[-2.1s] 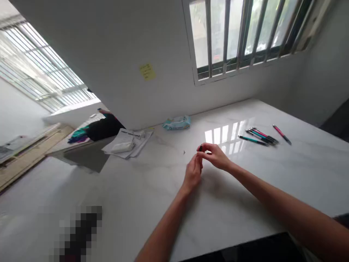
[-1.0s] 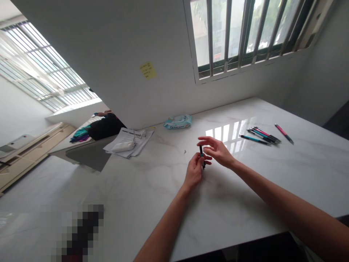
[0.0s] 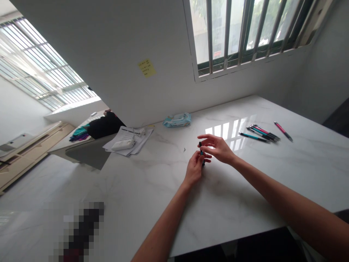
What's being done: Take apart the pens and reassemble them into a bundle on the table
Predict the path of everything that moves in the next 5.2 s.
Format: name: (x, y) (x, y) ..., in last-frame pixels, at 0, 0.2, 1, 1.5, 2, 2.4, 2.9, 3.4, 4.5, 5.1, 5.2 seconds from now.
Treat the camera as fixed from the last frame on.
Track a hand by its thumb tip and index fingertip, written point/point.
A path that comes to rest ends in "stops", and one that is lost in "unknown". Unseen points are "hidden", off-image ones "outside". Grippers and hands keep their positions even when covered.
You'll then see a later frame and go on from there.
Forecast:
teal pen barrel: (202, 156) (204, 156) (171, 149) (174, 150) (177, 150) (182, 152) (171, 151) hidden (180, 154) stops
black pen grip section: (200, 145) (201, 139) (199, 152) (186, 151) stops
thin ink refill: hidden (202, 148) hidden hidden (175, 143) (181, 144) (182, 151) (187, 154) (190, 157) stops
left hand: (204, 153)/(207, 155) (205, 154)/(207, 157) (173, 145)/(174, 147) (176, 146)/(178, 149) (178, 147)/(181, 150) (184, 149)/(187, 153) (179, 147)/(178, 147) unknown
right hand: (201, 148)/(198, 139) (201, 142)/(198, 131) (201, 158)/(195, 152) (188, 156)/(182, 141) (186, 153)/(183, 145) (181, 146)/(181, 146) (181, 148)/(182, 149) (188, 153)/(187, 154) (194, 153)/(191, 151) stops

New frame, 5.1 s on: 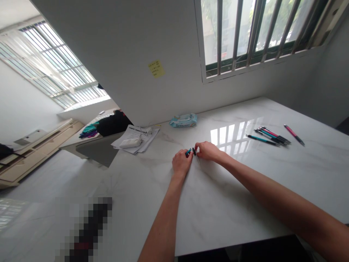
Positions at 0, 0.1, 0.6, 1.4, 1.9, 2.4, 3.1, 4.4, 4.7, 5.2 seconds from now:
teal pen barrel: (188, 153) (188, 153) (187, 152) (198, 146) (202, 146) (210, 145) (203, 155) (199, 156) stops
left hand: (192, 153)/(190, 155) (192, 153)/(191, 156) (192, 153)/(189, 151) (200, 147)/(202, 145) (198, 148)/(196, 145) (205, 152)/(203, 150) (189, 153)/(186, 145) (186, 145)/(187, 147) stops
right hand: (199, 153)/(196, 151) (199, 153)/(196, 151) (199, 154)/(196, 151) (200, 158)/(204, 155) (205, 147)/(206, 145) (211, 140)/(208, 137) (207, 159)/(199, 158) (205, 161)/(199, 157) (205, 161)/(199, 157) (203, 161)/(199, 157)

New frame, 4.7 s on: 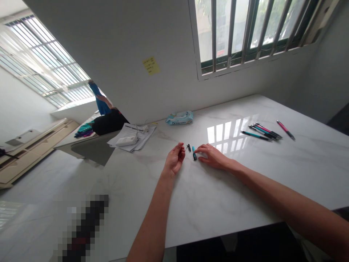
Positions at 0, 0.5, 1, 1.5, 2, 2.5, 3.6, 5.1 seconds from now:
teal pen barrel: (256, 136) (256, 136) (256, 136) (256, 136) (256, 136) (256, 136) (247, 133) (220, 163)
left hand: (183, 143)/(182, 145) (182, 144)/(183, 144) (189, 150)/(188, 151) (189, 152)/(189, 153) (188, 151)/(189, 151) (189, 153)/(190, 149) (196, 151)/(199, 148) (211, 157)/(208, 148)
right hand: (201, 158)/(194, 154) (198, 158)/(195, 154) (195, 160)/(194, 153) (195, 158)/(194, 152) (195, 158)/(194, 152) (196, 158)/(193, 150) (248, 132)/(244, 130) (209, 152)/(208, 150)

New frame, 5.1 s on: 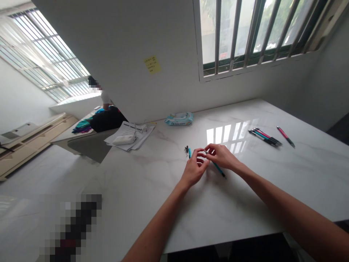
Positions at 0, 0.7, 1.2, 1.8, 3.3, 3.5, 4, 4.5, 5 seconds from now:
teal pen barrel: (218, 168) (199, 155) (200, 156) (181, 158) (197, 155) (200, 156) (204, 163) stops
black pen grip section: (209, 155) (204, 153) (203, 151) (181, 145) (210, 149) (208, 147) (204, 147) stops
small silver pen tip: hidden hidden (205, 147) (204, 151) (194, 145) stops
left hand: (209, 161)/(206, 152) (203, 156)/(206, 153) (204, 154)/(203, 154) (185, 147)/(185, 148) (204, 157)/(203, 158) (202, 153)/(203, 160) (206, 155)/(208, 156) stops
right hand: (206, 156)/(206, 153) (204, 146)/(213, 154) (204, 147)/(202, 146) (206, 152)/(205, 150) (199, 150)/(212, 154) (199, 150)/(207, 153) (201, 150)/(199, 142) stops

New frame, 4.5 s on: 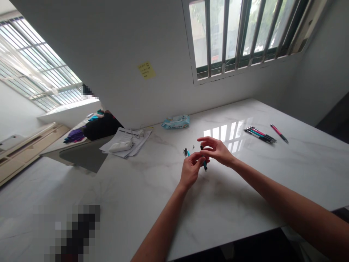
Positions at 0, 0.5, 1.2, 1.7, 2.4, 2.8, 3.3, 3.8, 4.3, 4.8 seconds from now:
teal pen barrel: (204, 163) (205, 164) (206, 165) (205, 162) (191, 157) (187, 159) (187, 158) (186, 158) (188, 159) (191, 153)
black pen grip section: (202, 148) (203, 148) (203, 145) (203, 147) (208, 141) (209, 153) (202, 157) (196, 149) stops
thin ink refill: hidden hidden hidden hidden (187, 143) (179, 142) (179, 141) (180, 142) (184, 143) (202, 137)
left hand: (206, 157)/(207, 155) (207, 157)/(207, 156) (209, 158)/(209, 156) (208, 158)/(208, 156) (193, 150)/(192, 149) (185, 148)/(185, 147) (184, 148)/(184, 147) (185, 149)/(185, 148) (189, 150)/(189, 149) (194, 154)/(196, 153)
right hand: (202, 152)/(198, 142) (203, 151)/(198, 143) (201, 149)/(198, 140) (204, 150)/(200, 141) (208, 141)/(207, 136) (209, 160)/(204, 150) (204, 162)/(196, 154) (199, 154)/(193, 144) (192, 147)/(190, 146) (203, 136)/(201, 138)

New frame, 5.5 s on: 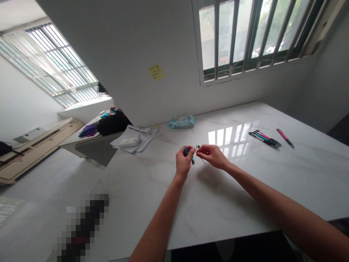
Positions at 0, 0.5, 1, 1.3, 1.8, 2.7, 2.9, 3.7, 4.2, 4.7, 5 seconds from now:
teal pen barrel: (187, 151) (195, 146) hidden hidden hidden hidden (193, 142) (196, 147) (206, 143) (212, 143) (208, 148)
thin ink refill: (202, 158) (208, 151) hidden hidden hidden hidden hidden (203, 157) stops
left hand: (194, 148)/(193, 149) (197, 148)/(199, 147) (198, 150)/(198, 148) (198, 152)/(197, 151) (196, 147)/(195, 148) (193, 146)/(196, 146) (193, 143)/(196, 141) (193, 142)/(190, 143) (202, 148)/(201, 148) (197, 147)/(197, 146) (198, 148)/(196, 149)
right hand: (197, 153)/(197, 155) (208, 148)/(206, 147) (208, 153)/(205, 151) (207, 153)/(204, 150) (207, 153)/(203, 151) (207, 154)/(203, 151) (207, 154)/(203, 150) (200, 152)/(200, 150) (209, 138)/(208, 135) (213, 144)/(211, 143) (213, 152)/(209, 151)

